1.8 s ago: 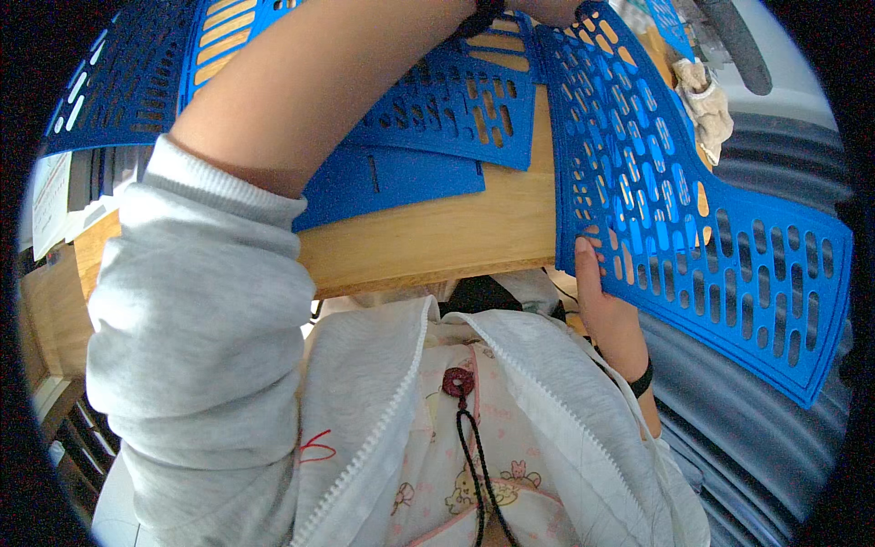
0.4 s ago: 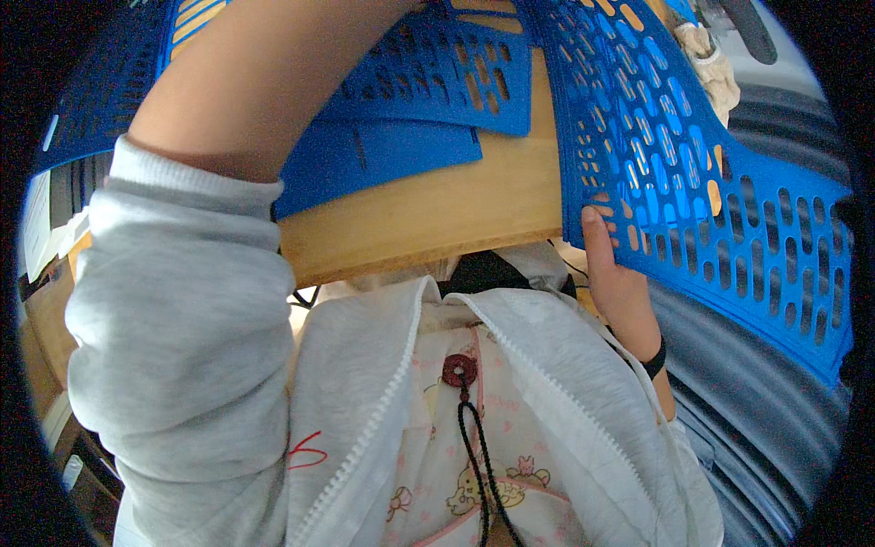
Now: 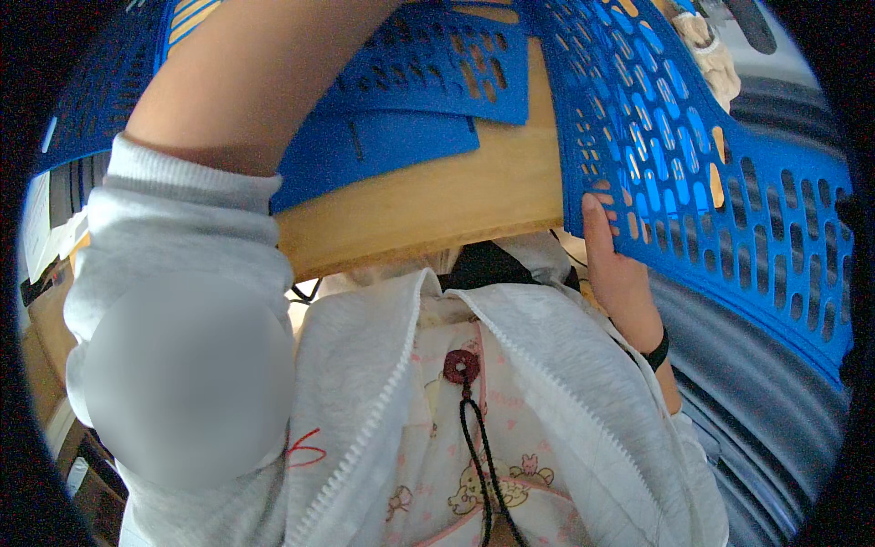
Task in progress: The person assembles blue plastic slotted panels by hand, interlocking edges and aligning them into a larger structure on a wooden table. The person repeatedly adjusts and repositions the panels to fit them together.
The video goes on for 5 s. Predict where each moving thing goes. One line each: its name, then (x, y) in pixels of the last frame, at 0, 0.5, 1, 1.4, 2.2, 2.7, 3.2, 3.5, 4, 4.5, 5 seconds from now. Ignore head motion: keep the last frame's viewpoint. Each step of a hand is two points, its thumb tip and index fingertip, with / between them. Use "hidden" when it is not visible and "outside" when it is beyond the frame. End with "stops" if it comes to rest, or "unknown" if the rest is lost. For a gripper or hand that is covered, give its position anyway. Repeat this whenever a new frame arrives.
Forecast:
blue L-shaped slotted divider panel: (663, 178) (668, 174) (666, 163) (644, 145) (649, 161) (658, 161) (685, 155) (706, 118) (740, 68) (747, 55) (744, 55)
right hand: (579, 203)/(586, 197) (545, 215)/(547, 211) (543, 214)/(547, 214) (531, 203)/(537, 206) (540, 212)/(543, 213) (555, 215)/(559, 210) (582, 217)/(580, 221) (631, 207)/(633, 207) (708, 158)/(704, 134) (706, 146)/(703, 118) (708, 155)/(705, 122)

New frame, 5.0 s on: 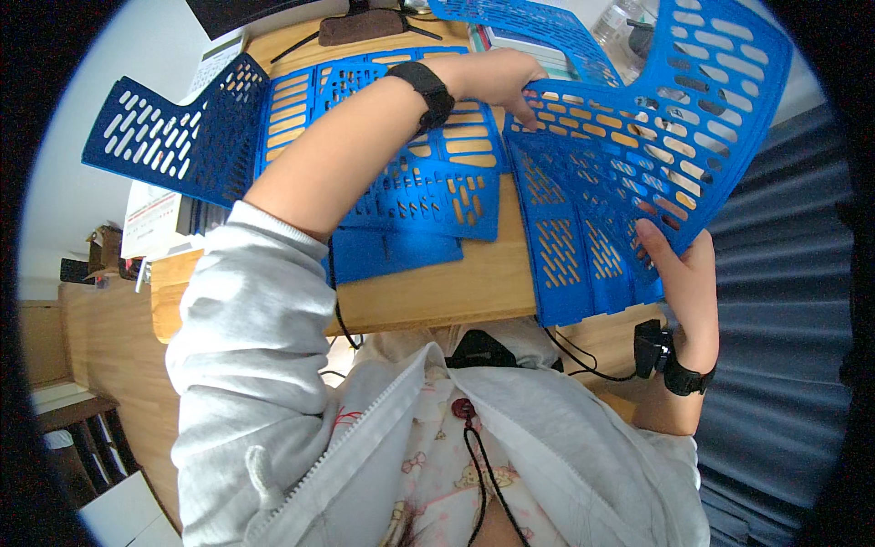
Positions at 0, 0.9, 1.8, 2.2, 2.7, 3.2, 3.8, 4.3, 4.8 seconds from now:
blue L-shaped slotted divider panel: (670, 137) (622, 89) (638, 92) (635, 99) (630, 92) (631, 95) (639, 105) (657, 137) (654, 149)
blue rectangular panel with diagonal slots: (591, 239) (591, 239) (594, 217) (594, 218) (593, 215) (582, 218) (580, 213) (581, 221) (578, 224)
left hand: (532, 126)/(537, 106) (518, 95)/(516, 62) (490, 209)/(514, 174) (487, 210)/(516, 173) (490, 208)/(515, 173) (493, 206)/(517, 176) (497, 206)/(518, 173) (496, 203)/(517, 174) (491, 213)/(518, 185)
right hand: (643, 229)/(643, 206) (560, 139)/(566, 124) (588, 124)/(579, 124) (586, 133)/(579, 130) (580, 131)/(574, 136) (576, 145)/(575, 151) (573, 167)/(574, 157) (581, 176)/(580, 168) (577, 192)/(579, 182)

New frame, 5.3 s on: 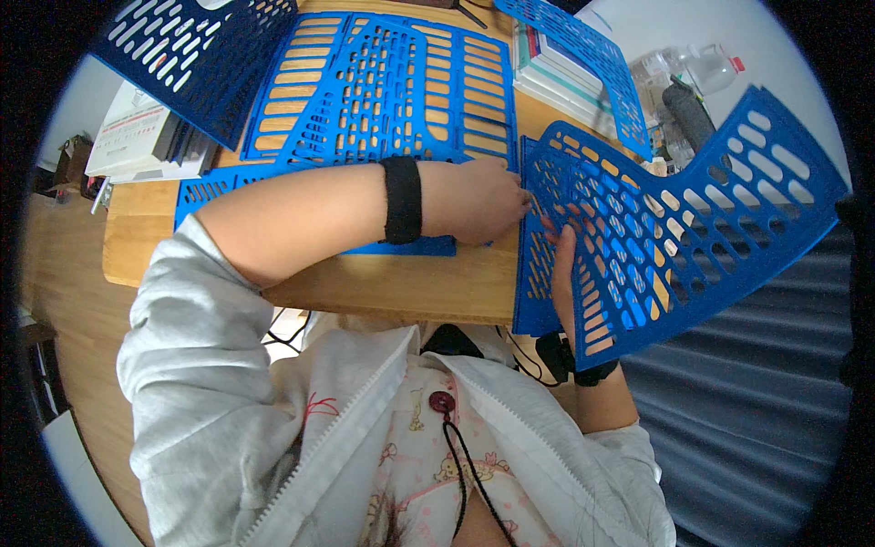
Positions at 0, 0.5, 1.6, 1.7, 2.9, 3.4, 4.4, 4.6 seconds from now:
blue L-shaped slotted divider panel: (656, 246) (655, 238) (642, 267) (641, 266) (634, 254) (642, 273) (627, 385) (622, 393)
blue rectangular panel with diagonal slots: (547, 246) (547, 244) (559, 244) (558, 243) (572, 231) (578, 226) (603, 244) (603, 244)
left hand: (486, 224)/(519, 203) (496, 211)/(506, 201) (490, 245)/(513, 217) (491, 244)/(515, 215) (496, 261)/(505, 220) (499, 275)/(504, 212) (450, 312)/(500, 275) (457, 325)/(509, 294)
right hand: (569, 234)/(575, 210) (562, 229)/(574, 209) (589, 308)/(600, 277) (585, 308)/(597, 277) (573, 294)/(584, 259) (584, 319)/(585, 290) (617, 446)/(627, 415) (609, 455)/(619, 425)

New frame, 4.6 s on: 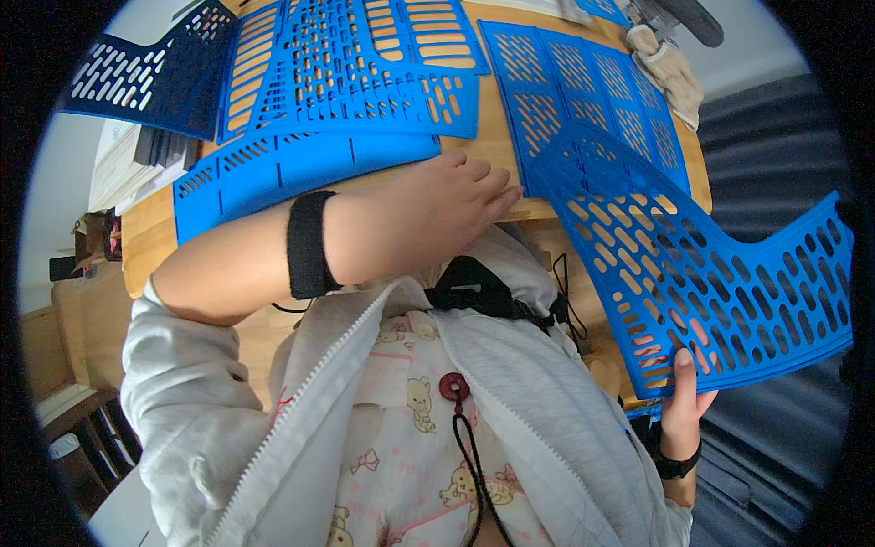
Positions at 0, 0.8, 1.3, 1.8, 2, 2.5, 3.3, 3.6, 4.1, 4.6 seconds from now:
blue L-shaped slotted divider panel: (677, 280) (666, 291) (659, 303) (653, 317) (642, 325) (625, 319) (619, 323) (619, 314) (620, 296) (618, 299)
left hand: (468, 236)/(514, 188) (478, 222)/(526, 189) (482, 222)/(527, 191) (485, 128)/(524, 97) (488, 133)/(523, 98) (487, 132)/(524, 99) (485, 131)/(517, 102) (485, 132)/(518, 102) (482, 116)/(517, 85) (471, 68)/(494, 43)
right hand: (678, 360)/(683, 321) (653, 369)/(657, 326) (631, 362)/(632, 330) (620, 367)/(624, 336) (613, 366)/(619, 336) (600, 350)/(608, 331) (586, 337)/(595, 317) (589, 338)/(597, 316) (587, 336)/(596, 313) (586, 324)/(595, 299)

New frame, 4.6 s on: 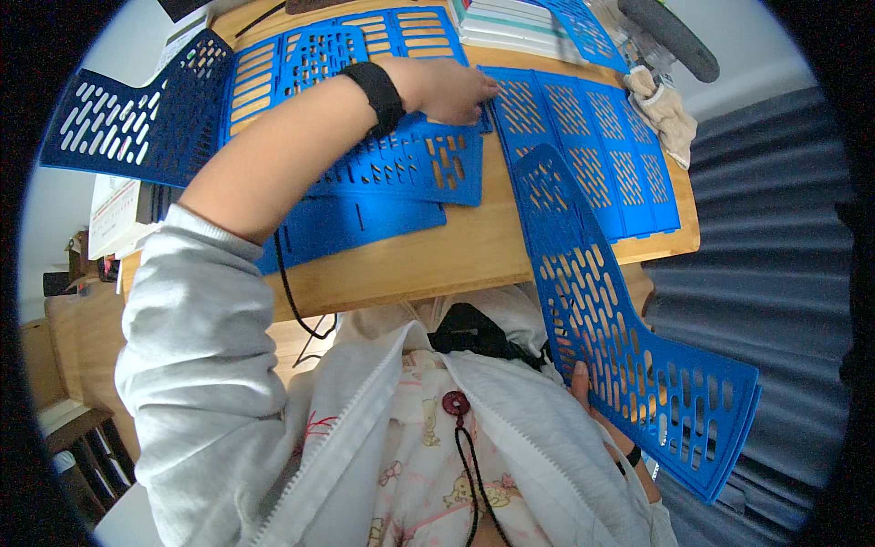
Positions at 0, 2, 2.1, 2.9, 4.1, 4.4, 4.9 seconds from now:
blue L-shaped slotted divider panel: (608, 342) (606, 245) (608, 246) (604, 227) (595, 181) (590, 179) (580, 178)
blue rectangular panel with diagonal slots: (588, 148) (607, 148) (608, 146) (607, 143) (596, 122) (594, 119) (587, 125)
left hand: (471, 114)/(492, 86) (474, 111)/(499, 85) (472, 101)/(495, 79) (458, 82)/(474, 73) (458, 77)/(473, 66) (459, 76)/(476, 72) (465, 67)/(472, 69)
right hand: (579, 366)/(588, 342) (594, 292)/(593, 264) (590, 296)/(588, 267) (581, 280)/(581, 255) (567, 228)/(567, 204) (562, 224)/(562, 199) (546, 239)/(546, 207)

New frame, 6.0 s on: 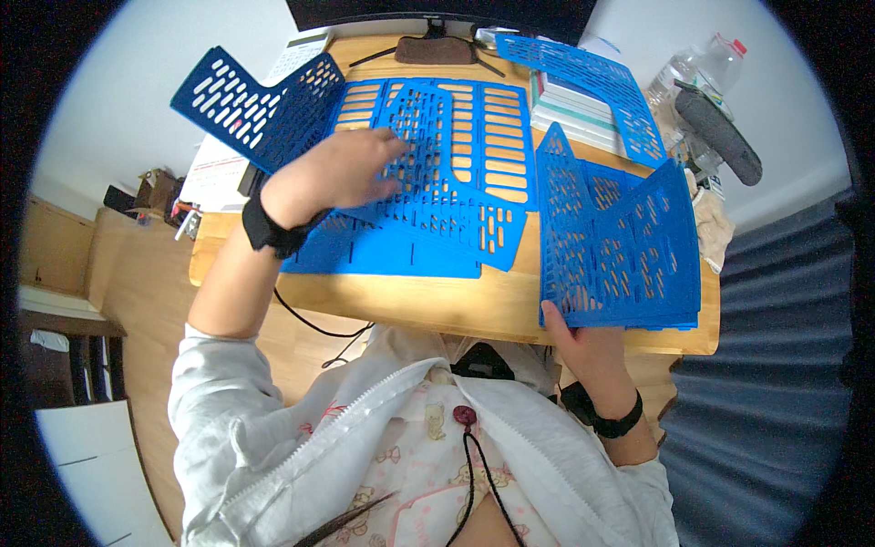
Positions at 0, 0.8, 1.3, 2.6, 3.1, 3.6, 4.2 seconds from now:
blue rectangular panel with diagonal slots: (615, 226) (609, 229) (609, 240) (661, 269) stops
blue L-shaped slotted divider panel: (410, 185) (407, 177) (408, 177) (433, 106) (438, 75) (418, 11) outside
left hand: (390, 182)/(405, 148) (437, 245)/(469, 182) (458, 257)/(499, 190) (433, 163)/(468, 44) (438, 161)/outside outside unknown
right hand: (551, 306)/(561, 290) (625, 347)/(669, 274) (673, 332)/(689, 274) (751, 376)/(791, 244) (755, 383)/(801, 268) unknown

